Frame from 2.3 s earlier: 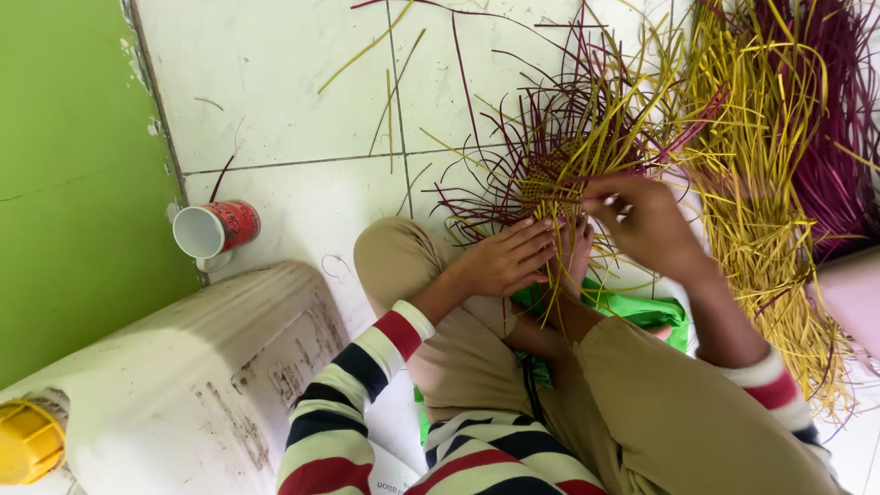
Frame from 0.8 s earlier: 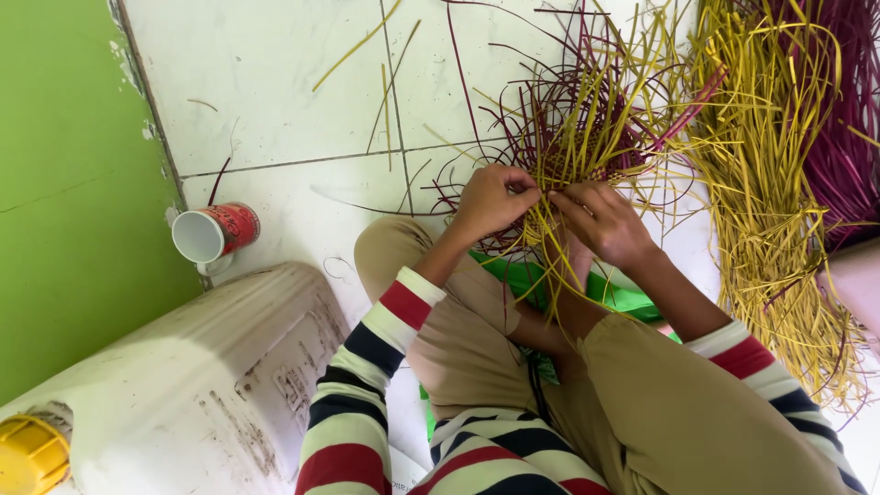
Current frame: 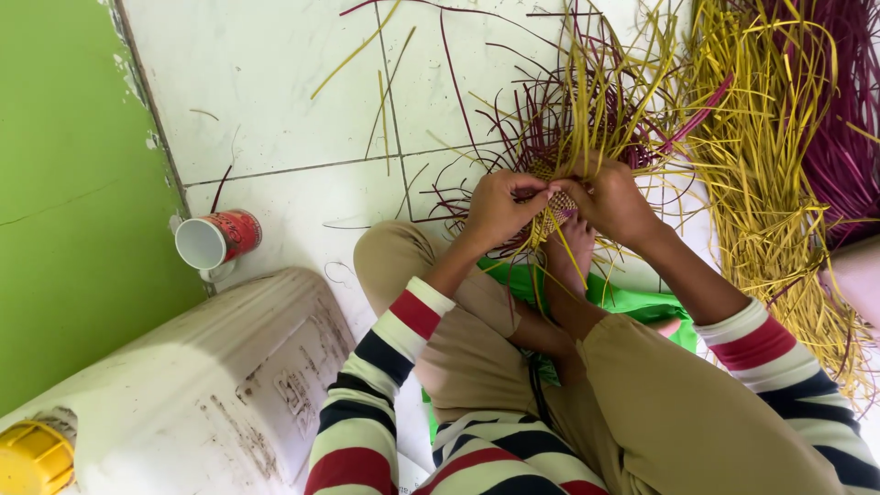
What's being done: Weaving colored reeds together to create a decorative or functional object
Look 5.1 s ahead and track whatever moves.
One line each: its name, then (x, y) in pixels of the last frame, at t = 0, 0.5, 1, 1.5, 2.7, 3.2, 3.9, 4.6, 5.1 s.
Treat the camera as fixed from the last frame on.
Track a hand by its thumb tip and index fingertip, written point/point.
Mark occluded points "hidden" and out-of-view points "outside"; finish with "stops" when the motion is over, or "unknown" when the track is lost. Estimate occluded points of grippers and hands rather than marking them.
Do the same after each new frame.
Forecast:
left hand: (551, 191)/(549, 183) (552, 191)/(552, 187) (561, 194)/(562, 190) (558, 200)/(563, 196) (575, 199)/(569, 197) (563, 200)/(564, 198) (580, 200)/(572, 199) (575, 195)/(573, 192) (567, 183)/(564, 189)
right hand: (554, 186)/(556, 180) (566, 215)/(563, 202) (575, 192)/(572, 188) (567, 197)/(573, 195) (574, 191)/(581, 187) (573, 212)/(575, 206) (585, 189)/(591, 187) (599, 191)/(605, 191) (570, 231)/(569, 232)

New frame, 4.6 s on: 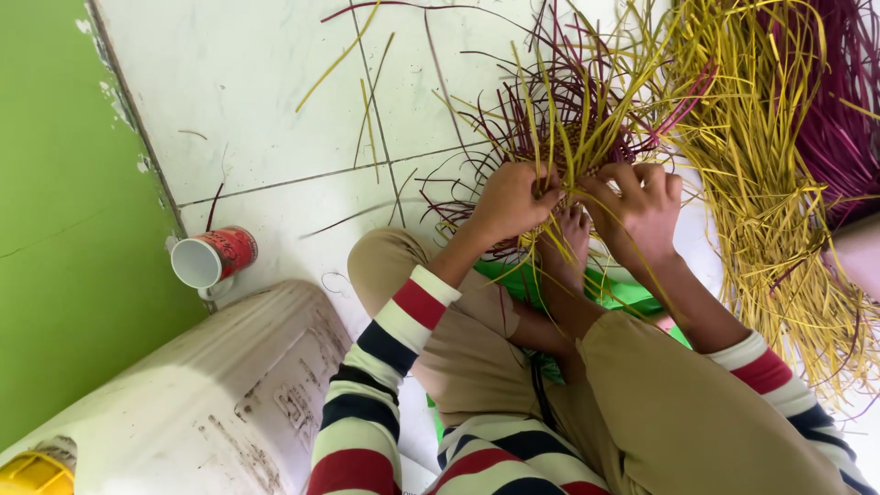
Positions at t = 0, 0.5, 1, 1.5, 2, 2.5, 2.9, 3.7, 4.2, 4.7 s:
right hand: (585, 186)/(591, 186) (559, 228)/(559, 229) (530, 273)/(521, 275) (574, 190)/(569, 185) (557, 206)/(555, 202) (554, 220)/(546, 216) (554, 219)/(548, 216) (559, 178)/(560, 173) (579, 168)/(574, 164) (551, 184)/(568, 165)

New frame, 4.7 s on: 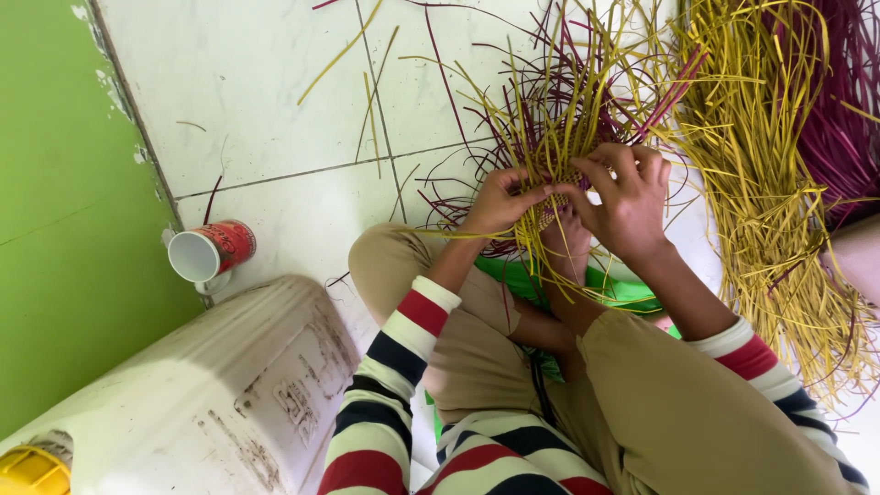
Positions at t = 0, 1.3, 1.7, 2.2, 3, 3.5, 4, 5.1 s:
yellow and maroon woven reed piece: (561, 168) (565, 165) (567, 164) (565, 164) (566, 162) (566, 162) (566, 158) (582, 158)
left hand: (557, 187)/(554, 181) (552, 191)/(553, 187) (559, 192)/(554, 189) (553, 185)/(550, 189) (559, 187)/(556, 184) (564, 190)/(555, 184) (557, 189)/(553, 186) (602, 175)/(603, 170)
right hand: (558, 183)/(574, 164) (562, 200)/(565, 187) (568, 217)/(564, 220) (572, 213)/(566, 209) (555, 205)/(564, 207) (615, 161)/(572, 144) (606, 187)/(600, 173) (626, 182)/(636, 182)

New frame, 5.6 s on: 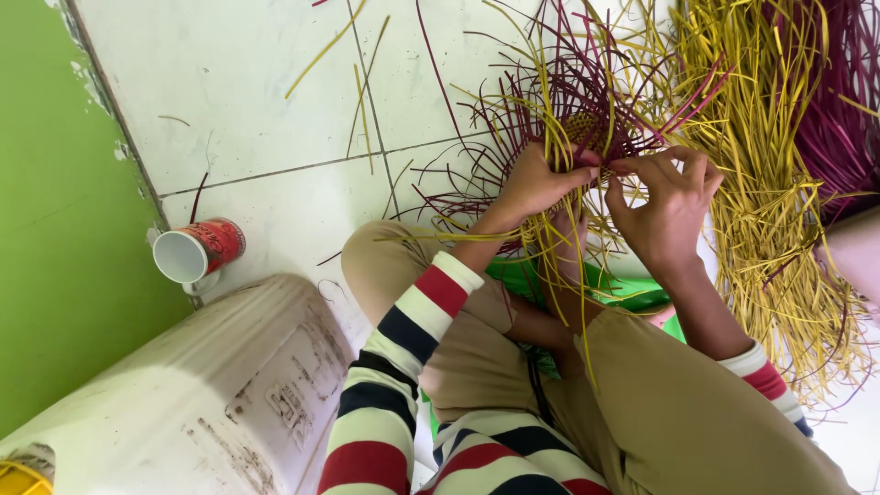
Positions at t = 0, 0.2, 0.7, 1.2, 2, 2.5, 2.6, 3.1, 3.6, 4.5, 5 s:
left hand: (596, 172)/(599, 162) (597, 172)/(599, 160) (602, 169)/(601, 162) (597, 157)/(595, 158) (594, 139)/(575, 167) (604, 152)/(588, 165) (606, 150)/(587, 159) (588, 152)/(580, 155) (565, 144)/(556, 147) (563, 146)/(554, 149) (558, 142)/(549, 145)
right hand: (616, 176)/(617, 165) (618, 169)/(616, 163) (621, 162)/(618, 158) (616, 164)/(619, 159) (592, 188)/(598, 189) (596, 190)/(596, 190) (591, 204)/(589, 205) (605, 177)/(621, 165) (586, 212)/(585, 194) (603, 174)/(596, 177) (592, 170)/(600, 167)

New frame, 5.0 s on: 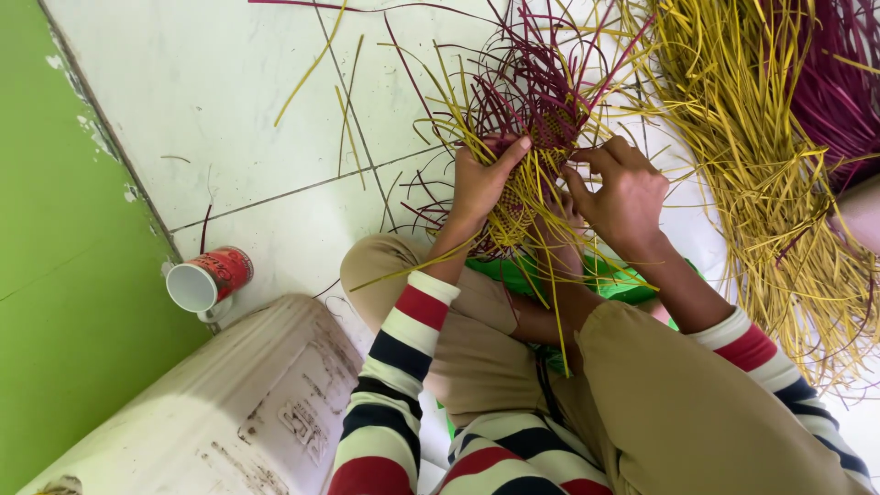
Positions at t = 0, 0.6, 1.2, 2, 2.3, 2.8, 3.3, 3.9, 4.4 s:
yellow and maroon woven reed piece: (536, 158) (536, 154) (546, 150) (556, 156) (555, 155) (554, 154) (550, 154) stops
left hand: (530, 139)/(524, 143) (532, 136)/(523, 147) (592, 148)/(578, 134) (552, 143)/(565, 141) (568, 148)/(563, 143) (565, 148)/(567, 143) stops
right hand: (570, 163)/(577, 160) (598, 128)/(603, 127) (597, 129)/(613, 129) (566, 159)/(582, 159) (565, 164)/(575, 164) (581, 138)/(601, 128) (577, 143)/(585, 143) (568, 160)/(583, 162) (583, 140)/(592, 144)

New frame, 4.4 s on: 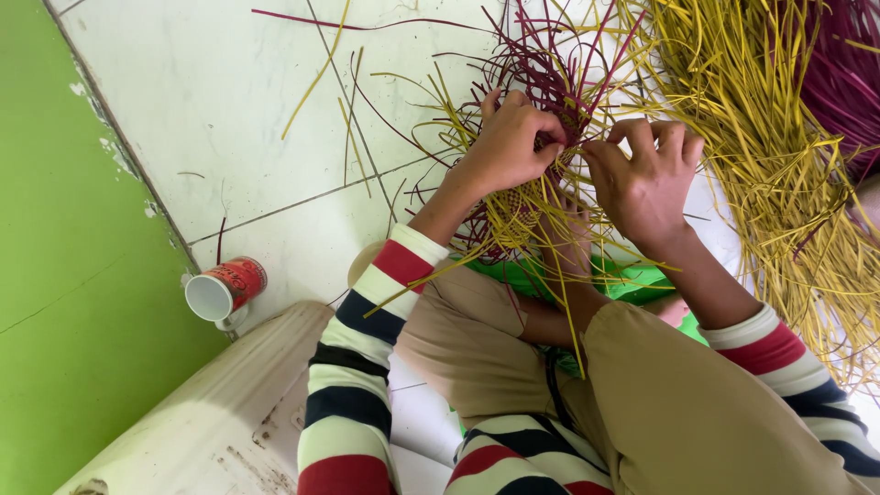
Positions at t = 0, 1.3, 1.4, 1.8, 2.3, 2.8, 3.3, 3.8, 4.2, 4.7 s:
left hand: (566, 152)/(569, 148) (578, 152)/(571, 149) (577, 152)/(571, 151) (572, 165)/(572, 153) (579, 167)/(571, 149) (571, 126)/(565, 134) (427, 28)/(425, 64) (518, 193)/(506, 201) (527, 187)/(498, 214) (537, 185)/(532, 185)
right hand: (579, 143)/(588, 147) (592, 149)/(592, 137) (597, 141)/(588, 155) (593, 144)/(595, 137) (601, 153)/(587, 156) (606, 164)/(579, 161) (744, 167)/(714, 163) (523, 203)/(517, 199) (544, 201)/(553, 197) (539, 214)/(544, 217)

